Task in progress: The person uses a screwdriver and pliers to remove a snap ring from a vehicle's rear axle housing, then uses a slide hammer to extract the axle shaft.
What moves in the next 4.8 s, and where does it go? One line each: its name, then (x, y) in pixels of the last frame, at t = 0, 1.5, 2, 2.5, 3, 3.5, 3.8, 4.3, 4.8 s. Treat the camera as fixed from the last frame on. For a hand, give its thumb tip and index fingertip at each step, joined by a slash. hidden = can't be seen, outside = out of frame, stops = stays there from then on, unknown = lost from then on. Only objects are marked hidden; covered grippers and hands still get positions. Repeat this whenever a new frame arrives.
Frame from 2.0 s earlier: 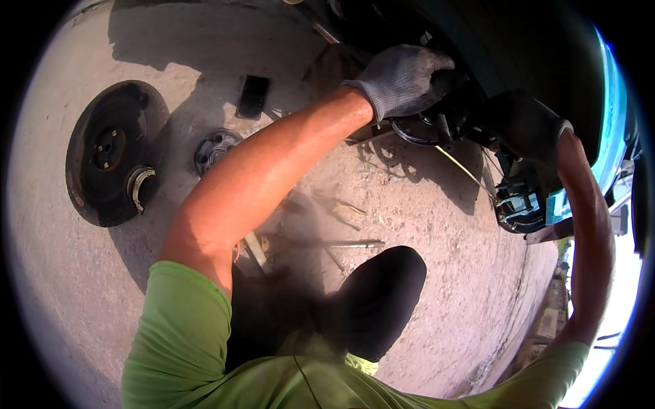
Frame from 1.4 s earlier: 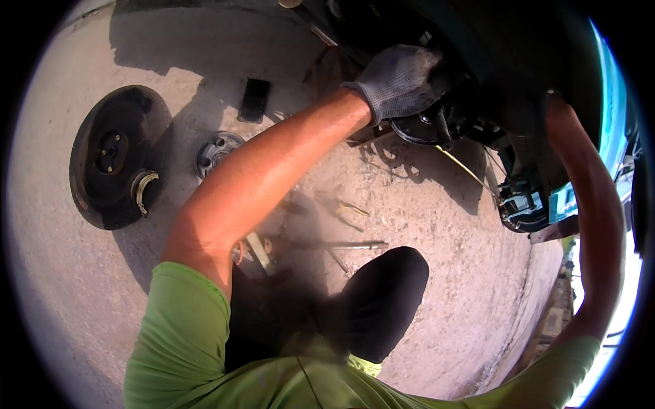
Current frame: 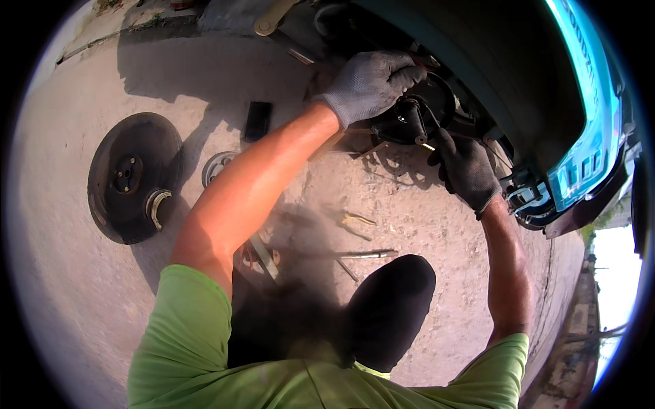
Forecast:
dark-handled flat screwdriver: (436, 124) (419, 128) (419, 130) (411, 124) (416, 121) (421, 125) (412, 125) (414, 125) (422, 120)
left hand: (426, 75)/(414, 75) (407, 71)/(397, 68) (398, 70)/(398, 61) (396, 65)/(401, 61) (378, 63)/(396, 50) (380, 50)/(372, 34) (361, 54)/(379, 38) (361, 60)/(394, 45) (416, 72)/(392, 68)
right hand: (440, 136)/(436, 148) (423, 137)/(419, 150) (421, 134)/(422, 155) (420, 136)/(411, 139) (426, 139)/(423, 142) (425, 140)/(425, 142) (414, 140)/(417, 140) (419, 136)/(419, 140) (430, 133)/(431, 144)

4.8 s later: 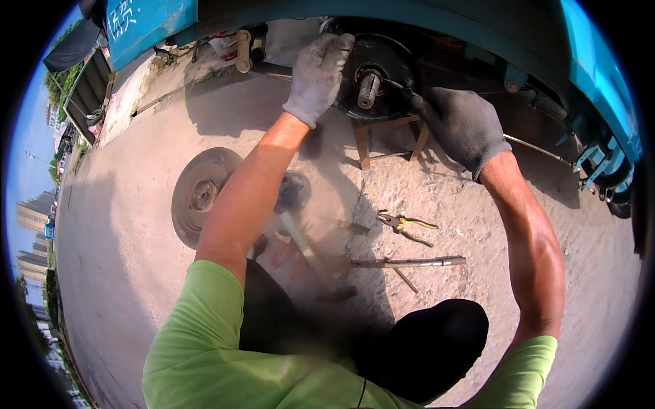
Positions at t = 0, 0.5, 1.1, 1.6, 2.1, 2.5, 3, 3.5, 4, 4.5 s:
dark-handled flat screwdriver: (405, 89) (414, 88) (446, 78) hidden hidden hidden hidden (425, 75) (424, 79) (421, 86)
left hand: (356, 44)/(349, 52) (364, 42)/(364, 49) (372, 36)/(373, 43) (377, 34)/(381, 33) (372, 34)/(379, 28) (373, 37)/(379, 32) (373, 39)/(377, 37) (371, 37)/(371, 49) (365, 41)/(368, 48) (362, 42)/(363, 49)
right hand: (415, 99)/(434, 113) (422, 100)/(436, 109) (482, 88)/(474, 86) (425, 40)/(434, 41) (412, 49)/(420, 48) (412, 50)/(415, 52) (421, 56)/(422, 55) (432, 78)/(451, 85) (432, 80)/(451, 86) (435, 81)/(433, 76)

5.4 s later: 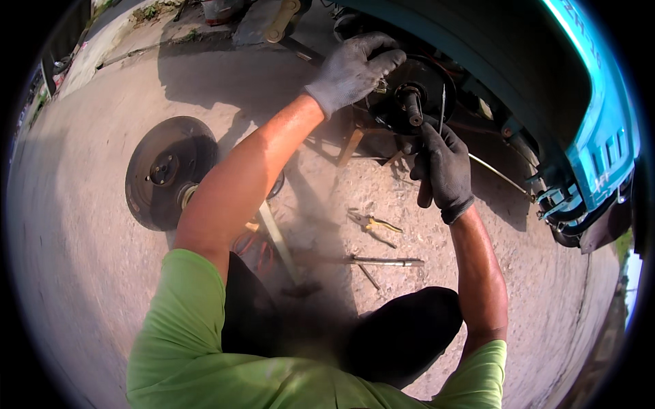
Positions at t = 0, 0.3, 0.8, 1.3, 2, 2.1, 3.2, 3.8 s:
dark-handled flat screwdriver: (441, 121) (428, 122) (368, 192) (364, 126) (362, 114) (362, 114) (370, 147) (409, 128)
left hand: (391, 61)/(398, 50) (404, 84)/(403, 69) (391, 185)/(386, 155) (358, 140)/(357, 138) (357, 124)/(354, 118) (357, 124)/(354, 118) (355, 143)/(347, 157) (377, 123)/(394, 94)
right hand: (427, 122)/(414, 125) (415, 118)/(406, 113) (403, 157)/(389, 149) (421, 120)/(425, 106) (406, 128)/(422, 99) (406, 127)/(422, 99) (394, 135)/(386, 136) (407, 132)/(392, 138)

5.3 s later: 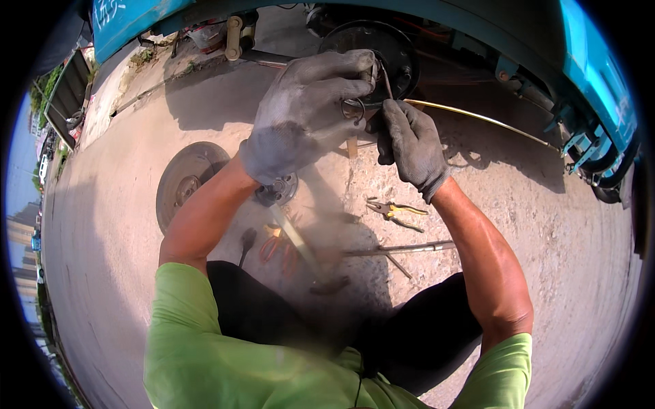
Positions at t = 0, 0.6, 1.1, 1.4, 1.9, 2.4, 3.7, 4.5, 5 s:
dark-handled flat screwdriver: (391, 97) (341, 129) (343, 138) (320, 148) (237, 208) (389, 188) (516, 278) hidden hidden
metal snap ring: (353, 108) (354, 132) (351, 124) (351, 132) (320, 194) hidden (491, 268) stops
claw hammer with pale handle: (298, 242) (298, 242) (298, 242) (298, 242) (298, 242) (309, 255) (302, 272) (472, 265) (465, 256)
left hand: (349, 120)/(364, 86) (312, 132)/(330, 139) (322, 135)/(340, 137) (316, 141)/(326, 148) (277, 206)/(283, 208) (297, 243)/(302, 232) (298, 269)/(289, 261) (470, 266)/(459, 266) (464, 263)/(464, 258)
right hand: (387, 103)/(372, 128) (354, 132)/(344, 130) (349, 137)/(349, 132) (341, 141)/(339, 133) (295, 199)/(298, 204) (421, 209)/(416, 206) (500, 280)/(496, 286) (492, 270)/(496, 271) (491, 269)/(495, 271)

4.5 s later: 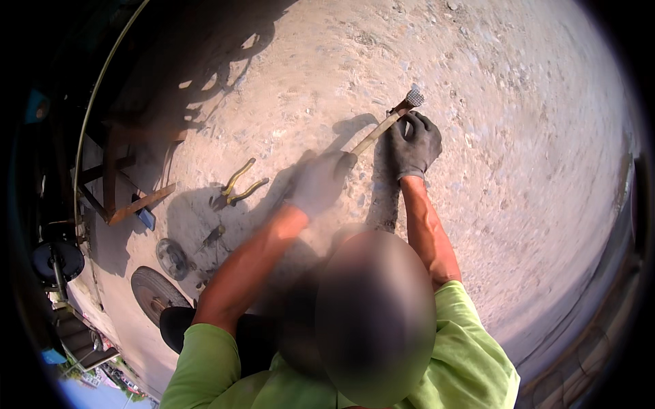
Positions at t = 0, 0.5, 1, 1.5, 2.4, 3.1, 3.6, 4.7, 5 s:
metal snap ring: (392, 112) (392, 115) hidden hidden (365, 110) (365, 110) hidden (373, 111) (384, 115)
claw hammer with pale handle: (372, 136) (356, 134) (370, 132) (371, 131) (367, 138) (267, 163) (265, 181) (331, 155) (337, 153)
left hand: (350, 160)/(344, 165) (341, 163)/(338, 153) (346, 156)/(340, 146) (354, 152)/(347, 143) (346, 159)/(339, 148) (275, 186)/(273, 179) (274, 206)/(272, 199) (326, 188)/(326, 182) (328, 179)/(327, 173)
right hand: (398, 122)/(407, 116) (397, 123)/(405, 117) (395, 121)/(408, 117) (397, 121)/(408, 118) (401, 125)/(408, 119) (336, 105)/(343, 93) (326, 93)/(328, 86) (385, 112)/(379, 107) (400, 122)/(396, 117)

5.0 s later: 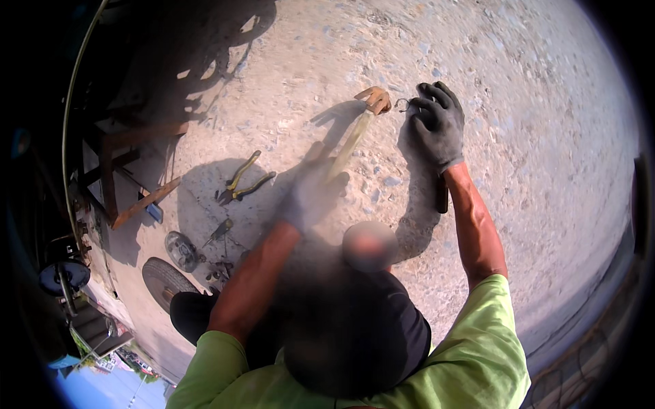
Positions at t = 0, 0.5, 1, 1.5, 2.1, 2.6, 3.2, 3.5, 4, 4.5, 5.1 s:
metal snap ring: (402, 104) (405, 106) (411, 104) (399, 89) (395, 88) (410, 98) (426, 109) hidden hidden hidden hidden
claw hammer with pale handle: (350, 144) (376, 146) (369, 138) (371, 139) (336, 128) (338, 140) (368, 138) (391, 134) (392, 133) (389, 131) (394, 138)
left hand: (340, 173)/(340, 166) (358, 171)/(352, 161) (356, 167)/(352, 153) (359, 164)/(352, 151) (336, 160)/(332, 151) (335, 173)/(333, 166) (356, 165)/(354, 164) (376, 154)/(371, 147) (377, 155)/(368, 149) (375, 155)/(366, 154) (377, 163)/(367, 157)
right hand: (421, 113)/(416, 106) (419, 113)/(419, 98) (426, 112)/(424, 101) (426, 113)/(422, 96) (406, 95)/(409, 85) (425, 100)/(425, 89) (432, 119)/(438, 105) stops

